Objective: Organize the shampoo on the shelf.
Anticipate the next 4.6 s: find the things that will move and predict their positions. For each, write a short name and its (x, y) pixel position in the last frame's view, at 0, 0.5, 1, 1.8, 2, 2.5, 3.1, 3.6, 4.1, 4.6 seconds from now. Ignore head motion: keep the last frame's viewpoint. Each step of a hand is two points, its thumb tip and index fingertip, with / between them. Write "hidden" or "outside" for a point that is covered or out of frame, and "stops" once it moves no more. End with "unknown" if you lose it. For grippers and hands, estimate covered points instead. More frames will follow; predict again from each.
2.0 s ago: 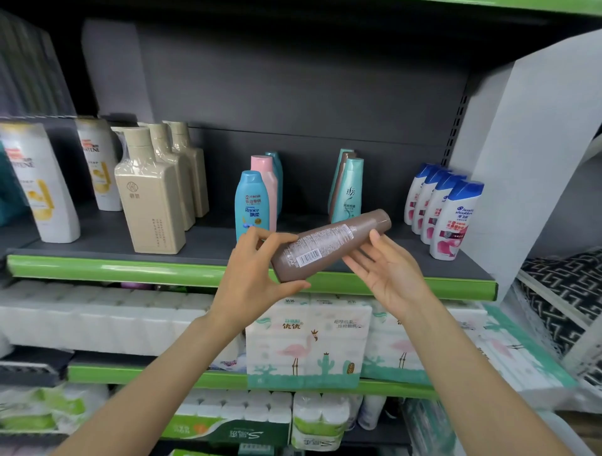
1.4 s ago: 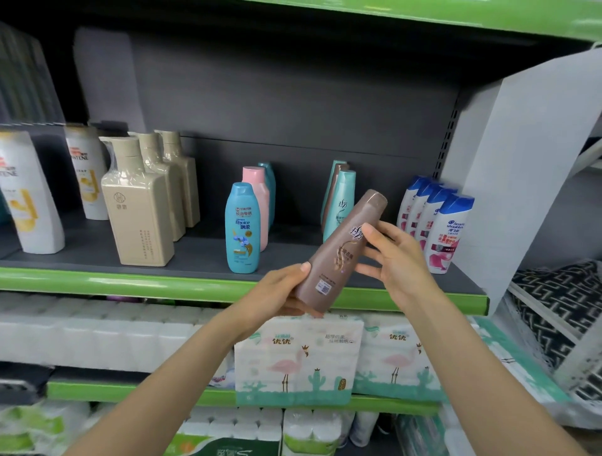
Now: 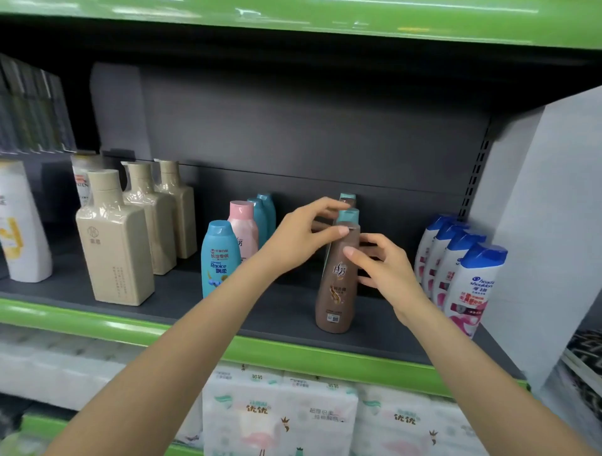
brown shampoo bottle: (339, 279) (351, 279) (357, 283) (389, 304) (396, 358) stops
teal shampoo bottle: (347, 218) (350, 219) (367, 252) (391, 285) (381, 276) (381, 276) (393, 267) (379, 264) (391, 266) (400, 285)
left hand: (346, 228)/(350, 207) (349, 240)/(352, 222) (348, 239)/(351, 220) (355, 224)/(356, 203) (372, 254)/(379, 239) (365, 297)/(360, 266) (350, 301)/(347, 278) (330, 300)/(327, 248) (336, 271)/(347, 280) (335, 250)/(335, 245)
right hand: (346, 249)/(350, 234) (355, 230)/(356, 217) (362, 229)/(364, 219) (405, 239)/(401, 229) (409, 229)/(398, 225) (411, 236)/(401, 234) (433, 246)/(421, 241) (428, 251)/(416, 235) (432, 246)/(416, 231) (428, 245)/(426, 242)

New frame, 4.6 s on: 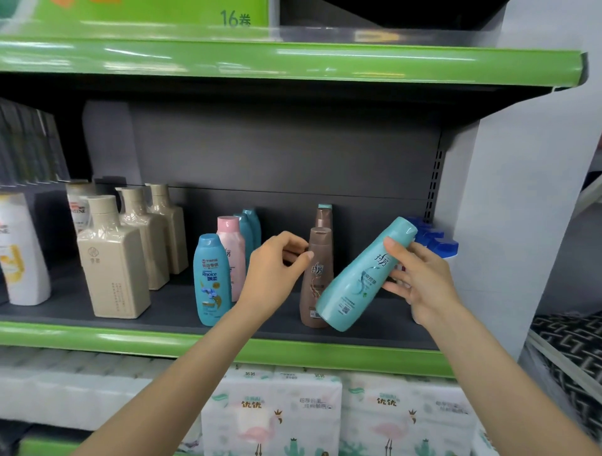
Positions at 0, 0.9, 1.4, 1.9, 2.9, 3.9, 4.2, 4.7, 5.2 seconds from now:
teal shampoo bottle: (365, 275) (342, 260) (335, 252) (322, 230) (319, 236) stops
brown shampoo bottle: (324, 219) (324, 219) (324, 219) (324, 219) (324, 219) (353, 243) (383, 251) (353, 275) (313, 300)
left hand: (309, 251)/(309, 246) (324, 249)/(322, 228) (324, 250)/(321, 230) (322, 249)/(321, 229) (306, 213)/(310, 206) (315, 210)/(312, 206) (353, 199)/(352, 195) (361, 299)/(345, 275) (302, 332)/(296, 287)
right hand: (384, 241)/(385, 238) (330, 233)/(336, 226) (323, 236)/(325, 229) (322, 237)/(317, 228) (334, 211)/(332, 207) (353, 202)/(358, 199) (382, 194)/(386, 192) (387, 214)/(388, 219) (351, 262)/(351, 262)

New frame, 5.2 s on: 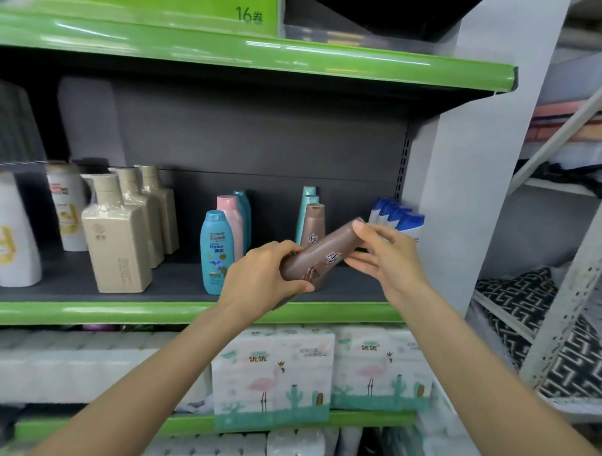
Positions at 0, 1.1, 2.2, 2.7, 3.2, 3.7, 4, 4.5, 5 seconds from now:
brown shampoo bottle: (320, 258) (303, 258) (351, 226) (351, 228) (321, 228) (315, 224) (305, 201) stops
left hand: (314, 282)/(306, 247) (265, 288)/(258, 242) (297, 215)/(300, 223) (309, 190)/(312, 187) (303, 196)/(311, 195) (302, 198)/(310, 196) (305, 198)/(309, 196) (310, 195)/(312, 193) (313, 199)/(312, 194)
right hand: (352, 225)/(350, 227) (346, 249)/(346, 230) (372, 192)/(366, 189) (350, 196)/(352, 189) (319, 201)/(321, 198) (314, 191)/(313, 188) (309, 190)/(307, 188) (317, 178)/(316, 180) (308, 190)/(310, 188)

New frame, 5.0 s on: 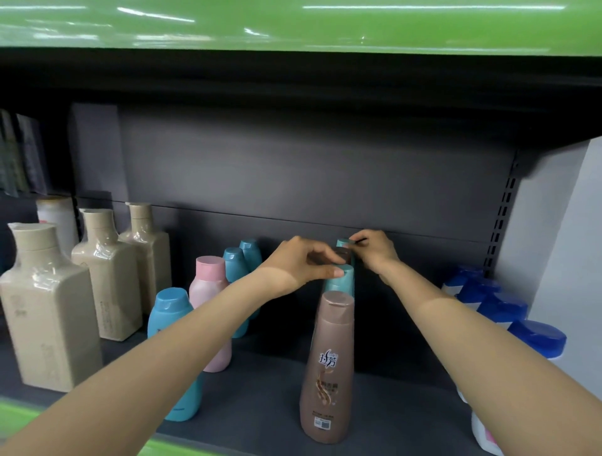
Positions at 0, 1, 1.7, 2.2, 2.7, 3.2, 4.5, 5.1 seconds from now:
teal shampoo bottle: (344, 244) (427, 364) outside outside (333, 449) (322, 451) (422, 326) (381, 284)
left hand: (342, 273)/(342, 263) (416, 310)/(407, 277) outside outside outside/(232, 429) outside/(204, 416) (278, 288)/(292, 299) (329, 244)/(332, 239)
right hand: (343, 246)/(347, 242) (439, 256)/(450, 261) (414, 397)/(403, 392) (392, 414)/(391, 423) (479, 422)/(434, 386) (462, 435)/(424, 377) (482, 264)/(467, 251) (376, 260)/(382, 255)

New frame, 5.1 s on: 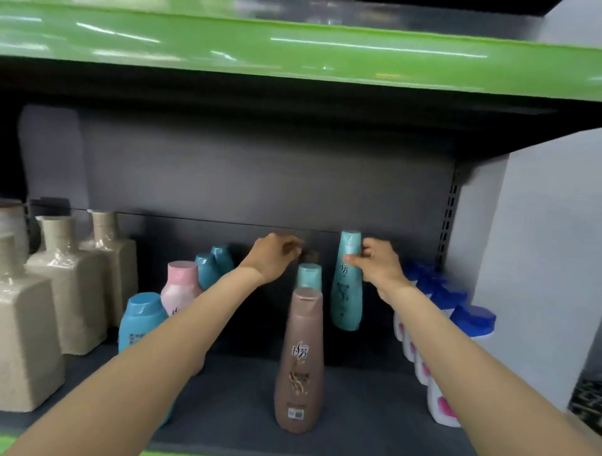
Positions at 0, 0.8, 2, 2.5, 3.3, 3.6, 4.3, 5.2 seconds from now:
teal shampoo bottle: (347, 282) (332, 292) (310, 247) (311, 246) (307, 257) stops
blue Rejoice shampoo bottle: (143, 327) (143, 327) (143, 327) (143, 327) (143, 327) (143, 327) (146, 361) (87, 353)
left hand: (298, 247)/(301, 242) (302, 256)/(305, 254) (302, 257)/(305, 253) (304, 258)/(307, 253) (285, 234)/(291, 233) (205, 225)/(216, 227) (117, 339)/(131, 301) (30, 387)/(42, 365)
right hand: (342, 260)/(347, 256) (330, 254)/(331, 250) (324, 247)/(311, 243) (314, 248)/(317, 245) (315, 221)/(309, 216) (263, 224)/(250, 220) (143, 334)/(152, 312) (62, 321)/(93, 315)

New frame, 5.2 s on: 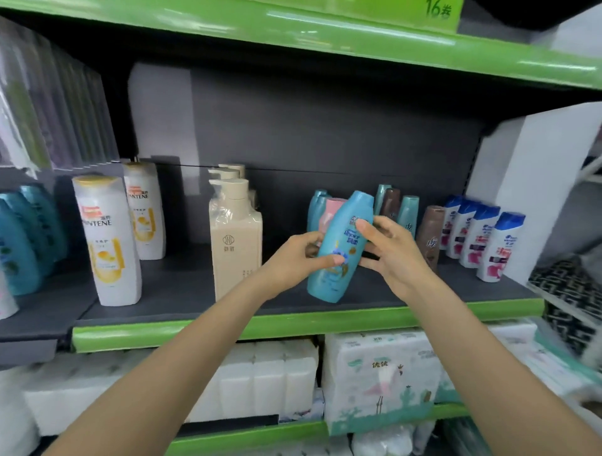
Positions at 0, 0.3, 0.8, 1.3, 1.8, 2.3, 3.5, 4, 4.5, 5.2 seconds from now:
blue Rejoice shampoo bottle: (341, 247) (348, 240) (359, 242) (342, 241) (363, 235) (354, 251) (341, 259) (340, 258) (341, 259) (346, 267)
pink shampoo bottle: (330, 214) (330, 214) (330, 214) (330, 214) (330, 214) (330, 214) (330, 214) (326, 234) (322, 218) (310, 233)
left hand: (345, 259)/(345, 249) (350, 252)/(339, 235) (331, 278)/(330, 263) (312, 277)/(305, 232) (318, 246)/(329, 259) (351, 266)/(351, 237) (326, 232)/(328, 216) (338, 213)/(330, 199) (327, 188)/(320, 173) (311, 183)/(312, 165)
right hand: (355, 222)/(349, 223) (348, 214)/(354, 221) (374, 219)/(364, 219) (378, 233)/(368, 225) (392, 221)/(378, 206) (365, 221)/(364, 216) (342, 232)/(342, 216) (345, 219)/(343, 214) (343, 215)/(341, 208) (314, 220)/(313, 209)

